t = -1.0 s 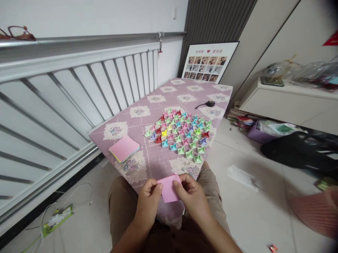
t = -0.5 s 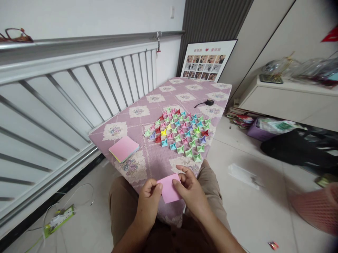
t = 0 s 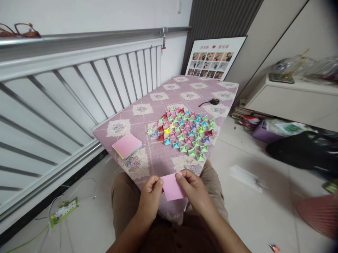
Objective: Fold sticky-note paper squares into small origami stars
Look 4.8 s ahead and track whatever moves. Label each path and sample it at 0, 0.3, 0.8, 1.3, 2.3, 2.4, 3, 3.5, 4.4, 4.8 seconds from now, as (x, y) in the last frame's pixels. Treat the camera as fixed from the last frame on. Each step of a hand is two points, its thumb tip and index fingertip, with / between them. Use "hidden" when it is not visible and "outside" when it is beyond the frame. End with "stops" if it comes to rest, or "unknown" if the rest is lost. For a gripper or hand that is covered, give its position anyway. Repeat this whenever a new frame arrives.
folded pink paper square: (172, 187) (172, 188) (173, 182) (174, 181) (166, 172) (165, 170) (164, 170) (164, 172) (168, 178) (170, 180)
left hand: (161, 179)/(161, 189) (162, 178)/(162, 183) (166, 180)/(166, 186) (168, 185)/(167, 191) (166, 183)/(167, 186) (164, 181)/(166, 183) (165, 181)/(166, 184) (164, 182)/(164, 188) (166, 189)/(168, 188) (166, 190)/(165, 195)
right hand: (177, 174)/(180, 183) (176, 175)/(178, 184) (178, 171)/(179, 178) (179, 169)/(180, 177) (179, 169)/(176, 164) (172, 176)/(172, 174) (170, 176)/(174, 184) (177, 173)/(177, 184) (168, 181)/(168, 180) (168, 181)/(167, 180)

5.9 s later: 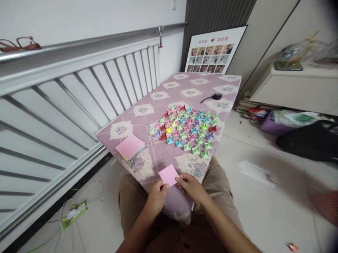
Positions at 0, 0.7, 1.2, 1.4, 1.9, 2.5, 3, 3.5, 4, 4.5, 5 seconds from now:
folded pink paper square: (169, 176) (169, 168) (169, 168) (170, 168) (170, 168) (170, 168) (168, 168) (169, 168) stops
left hand: (168, 185)/(169, 188) (168, 178)/(170, 180) (168, 184)/(171, 176) (170, 187)/(172, 176) (171, 187)/(172, 175) (169, 188)/(171, 175) (168, 188)/(171, 175) (168, 188)/(171, 175) (168, 188)/(170, 176) (166, 184)/(165, 169) (166, 168)/(167, 163)
right hand: (176, 177)/(179, 184) (176, 168)/(177, 171) (176, 168)/(177, 171) (176, 168)/(177, 170) (177, 172)/(173, 167) (175, 179)/(174, 168) (168, 179)/(168, 163) (173, 187)/(173, 169) (168, 190)/(167, 172) unknown

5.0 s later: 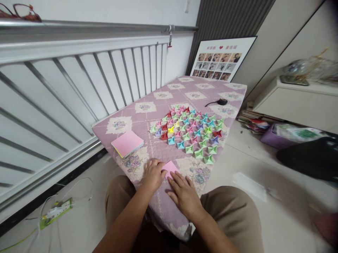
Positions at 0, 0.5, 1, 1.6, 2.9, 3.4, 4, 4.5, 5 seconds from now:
left hand: (165, 170)/(166, 165) (165, 171)/(166, 165) (165, 171)/(165, 165) (164, 171)/(164, 165) (162, 171)/(164, 172) (162, 172)/(164, 172) (162, 172)/(164, 172) (163, 172)/(162, 173) (165, 175)/(169, 171)
right hand: (169, 191)/(167, 178) (171, 171)/(174, 161) (171, 172)/(174, 161) (174, 170)/(174, 170) (175, 174)/(175, 175) (175, 175)/(173, 174) (175, 175)/(173, 175) stops

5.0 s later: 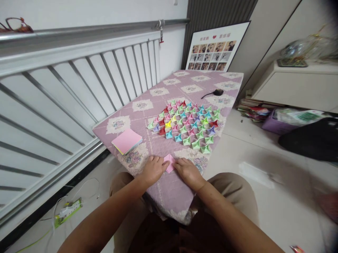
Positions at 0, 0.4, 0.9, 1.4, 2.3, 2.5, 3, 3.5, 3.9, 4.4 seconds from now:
left hand: (164, 167)/(168, 163) (163, 168)/(168, 163) (163, 167)/(166, 164) (154, 165)/(158, 161) (168, 180)/(171, 169) (168, 180)/(171, 169) (168, 180)/(171, 169) (168, 180)/(171, 169) (167, 179)/(171, 169) (168, 179)/(169, 164)
right hand: (175, 168)/(173, 167) (180, 167)/(177, 166) (174, 170)/(167, 163) (172, 171)/(167, 164) (181, 170)/(177, 166) (176, 162)/(177, 157) (173, 161)/(173, 158) (173, 162)/(172, 159) (173, 163)/(172, 164) (172, 166)/(171, 165)

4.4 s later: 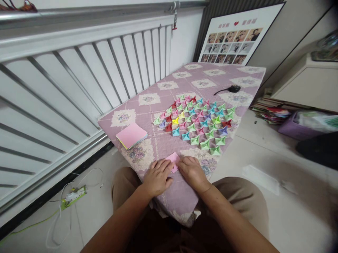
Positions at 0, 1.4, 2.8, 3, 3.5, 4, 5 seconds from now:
left hand: (172, 179)/(174, 164) (172, 179)/(176, 170) (172, 179)/(176, 169) (172, 179)/(176, 169) (171, 179)/(176, 170) (167, 163)/(166, 160) (169, 162)/(169, 157)
right hand: (178, 166)/(176, 165) (177, 169)/(173, 163) (183, 176)/(179, 167) (187, 168)/(184, 165) (179, 163)/(183, 160) stops

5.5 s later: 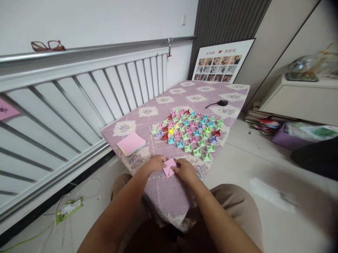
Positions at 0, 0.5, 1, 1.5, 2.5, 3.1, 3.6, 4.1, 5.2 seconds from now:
folded pink paper square: (170, 167) (168, 166) (170, 176) stops
left hand: (164, 166)/(166, 166) (164, 164)/(166, 164) (167, 178)/(165, 179) (167, 183)/(166, 184) (165, 178)/(161, 181) (165, 178)/(161, 181) (165, 177)/(163, 179) (169, 182)/(172, 180) (164, 184)/(170, 181)
right hand: (173, 167)/(175, 165) (171, 166)/(171, 168) (172, 179)/(172, 179) (175, 183)/(176, 183) (175, 177)/(180, 182) (175, 177)/(180, 182) (175, 177)/(180, 182) (176, 177)/(180, 182) (173, 187)/(169, 179)

